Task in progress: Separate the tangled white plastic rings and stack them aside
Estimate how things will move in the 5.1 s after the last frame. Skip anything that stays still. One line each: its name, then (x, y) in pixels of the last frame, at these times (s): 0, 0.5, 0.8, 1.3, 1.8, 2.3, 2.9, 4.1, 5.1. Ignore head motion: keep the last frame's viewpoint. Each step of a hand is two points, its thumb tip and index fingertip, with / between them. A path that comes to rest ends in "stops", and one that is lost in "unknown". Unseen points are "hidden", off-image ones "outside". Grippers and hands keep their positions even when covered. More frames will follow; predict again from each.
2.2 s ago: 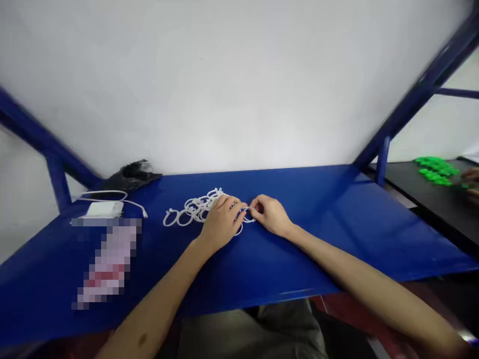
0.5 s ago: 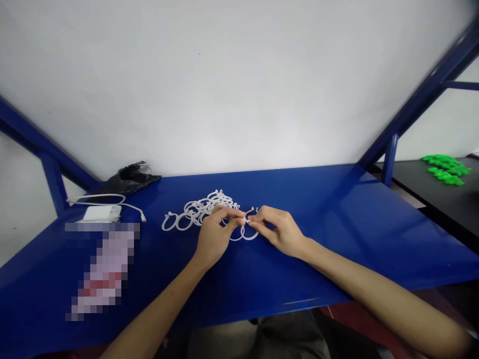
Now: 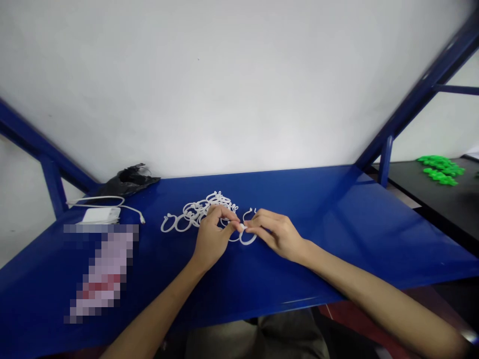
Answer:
white plastic ring: (248, 234) (293, 198) (295, 199) (302, 202) stops
white plastic ring: (250, 215) (250, 215) (250, 215) (251, 213) (257, 218) (256, 222) (256, 227) (268, 215) (295, 199)
white plastic ring: (233, 233) (233, 233) (233, 233) (233, 233) (233, 233) (233, 233) (233, 233) (233, 233) (247, 228)
left hand: (239, 217)/(236, 223) (251, 230)/(253, 224) (251, 227)/(249, 225) (251, 223)/(249, 222) (244, 217)/(245, 211) (245, 218)/(248, 212) (246, 221)/(250, 217) (236, 219)/(241, 215) (241, 219)/(242, 217)
right hand: (252, 230)/(245, 231) (291, 191)/(290, 193) (277, 193)/(278, 197) (255, 211)/(255, 206) (257, 210)/(254, 209) (255, 213)/(254, 213) (254, 219)/(256, 222) (265, 206)/(258, 211) (251, 227)/(246, 216)

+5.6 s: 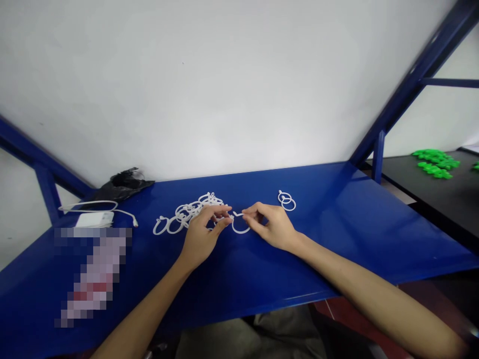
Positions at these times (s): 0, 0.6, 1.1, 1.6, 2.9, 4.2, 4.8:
white plastic ring: (241, 223) (239, 231) (236, 237) (283, 195) (286, 201) (286, 201) hidden
white plastic ring: hidden hidden hidden (222, 221) (240, 226) (238, 227) (285, 193)
left hand: (230, 217)/(230, 209) (230, 216)/(228, 221) (227, 217)/(225, 232) (228, 227)/(224, 224) (231, 217)/(231, 217) (229, 216)/(223, 217) (210, 214)/(211, 208)
right hand: (246, 217)/(244, 216) (242, 226)/(246, 229) (238, 236)/(240, 238) (284, 188)/(281, 187) (243, 221)/(244, 222) (242, 221)/(238, 220) (285, 188)/(285, 186)

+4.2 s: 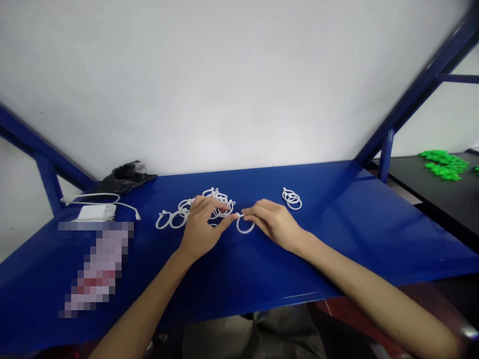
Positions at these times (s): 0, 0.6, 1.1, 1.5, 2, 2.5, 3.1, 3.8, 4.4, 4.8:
white plastic ring: (245, 223) (290, 190) (289, 188) (289, 188) (289, 188) (289, 188) (289, 188) hidden hidden hidden
white plastic ring: hidden hidden (237, 212) (244, 215) (248, 224) (248, 223) (246, 236) (290, 190) stops
white plastic ring: hidden hidden hidden hidden hidden hidden hidden (236, 219) (251, 224) (257, 217)
left hand: (233, 212)/(227, 213) (213, 209)/(214, 203) (237, 220)/(239, 216) (236, 217)/(238, 205) (237, 219)/(240, 214) (238, 218)/(241, 215) (231, 217)/(238, 226) (234, 223)/(235, 225) (240, 228)/(244, 205) (231, 216)/(236, 215)
right hand: (247, 218)/(243, 217) (289, 185)/(290, 184) (244, 215)/(242, 207) (251, 213)/(246, 210) (254, 219)/(248, 221) (252, 215)/(246, 215) (242, 230)/(245, 232) (288, 182)/(285, 183) (247, 219)/(247, 218) (254, 208)/(253, 211)

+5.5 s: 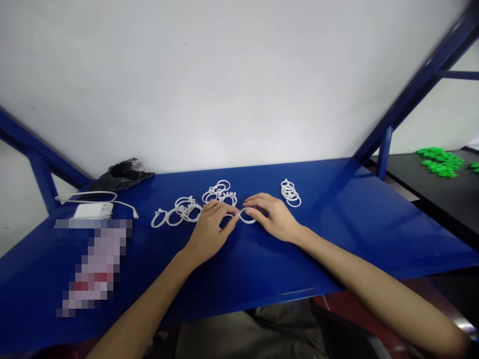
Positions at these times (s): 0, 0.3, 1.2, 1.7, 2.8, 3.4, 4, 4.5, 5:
white plastic ring: (248, 215) (243, 212) (243, 228) (250, 220) (288, 187) (288, 187) (288, 187) hidden hidden
white plastic ring: hidden (226, 222) (226, 222) (226, 222) (239, 216) (241, 226) (243, 231) (269, 193) (282, 187)
left hand: (236, 215)/(238, 214) (233, 211)/(235, 206) (235, 215)/(235, 214) (240, 218)/(234, 214) (246, 224)/(240, 227) (240, 215)/(238, 216) (240, 215)/(237, 225) (234, 214)/(230, 205) (232, 213)/(231, 212)
right hand: (247, 212)/(243, 209) (248, 220)/(236, 215) (246, 223)/(245, 224) (250, 212)/(243, 214) (244, 215)/(241, 214) (245, 221)/(243, 222) (245, 223)/(243, 227) (271, 187)/(265, 186) (290, 179)/(288, 180)

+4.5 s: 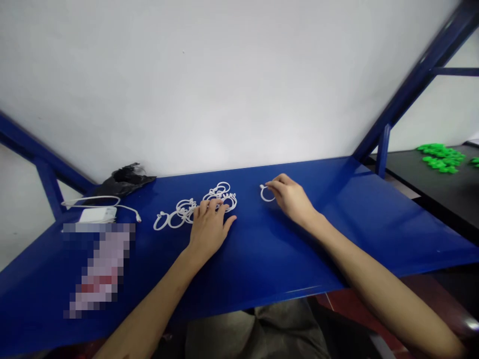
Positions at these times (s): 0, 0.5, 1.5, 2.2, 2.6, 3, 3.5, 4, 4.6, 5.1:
white plastic ring: (268, 193) (281, 187) (274, 185) stops
white plastic ring: hidden hidden (240, 214) (239, 230) (240, 234) (254, 204) (274, 190) stops
white plastic ring: hidden hidden hidden (240, 212) (240, 212) (240, 212) (240, 212) (243, 212) (249, 224) (246, 228)
left hand: (234, 215)/(230, 206) (232, 213)/(231, 213) (237, 213)/(236, 200) (238, 216)/(235, 223) (238, 219)/(235, 229) (240, 215)/(237, 209) (238, 220)/(237, 218) (240, 219)/(241, 215) (240, 217)/(238, 214) (236, 215)/(237, 219)
right hand: (270, 187)/(264, 187) (289, 178)/(286, 180) (247, 210)/(244, 207) (243, 223)/(241, 225) (244, 228)/(241, 231) (256, 198)/(251, 198) (267, 186)/(266, 186) (247, 209)/(245, 212) (246, 218)/(243, 219) (246, 221)/(248, 224)

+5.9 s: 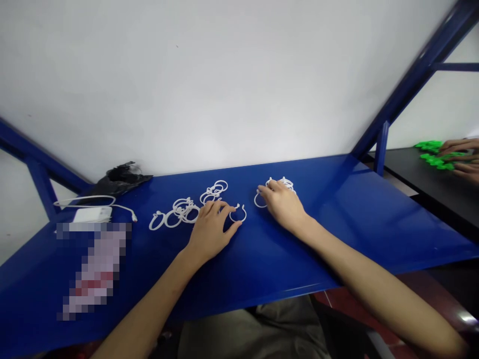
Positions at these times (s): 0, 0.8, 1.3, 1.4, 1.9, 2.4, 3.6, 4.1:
white plastic ring: (260, 199) (267, 198) (272, 197) (272, 197) (272, 197) (272, 197) (272, 197) hidden
white plastic ring: (238, 213) (236, 209) (240, 221) (241, 224) (241, 230) (241, 232) (273, 188) (273, 188)
left hand: (238, 220)/(235, 211) (236, 217)/(230, 214) (233, 212)/(233, 206) (234, 213)/(235, 211) (234, 214)/(234, 220) (233, 216)/(232, 223) (214, 216)/(213, 204) (212, 215)/(213, 207)
right hand: (263, 193)/(260, 193) (250, 201)/(250, 200) (242, 214)/(242, 215) (241, 217)/(241, 218) (242, 221)/(239, 223) (241, 223)/(240, 229) (275, 187)/(272, 189) (249, 209)/(250, 210)

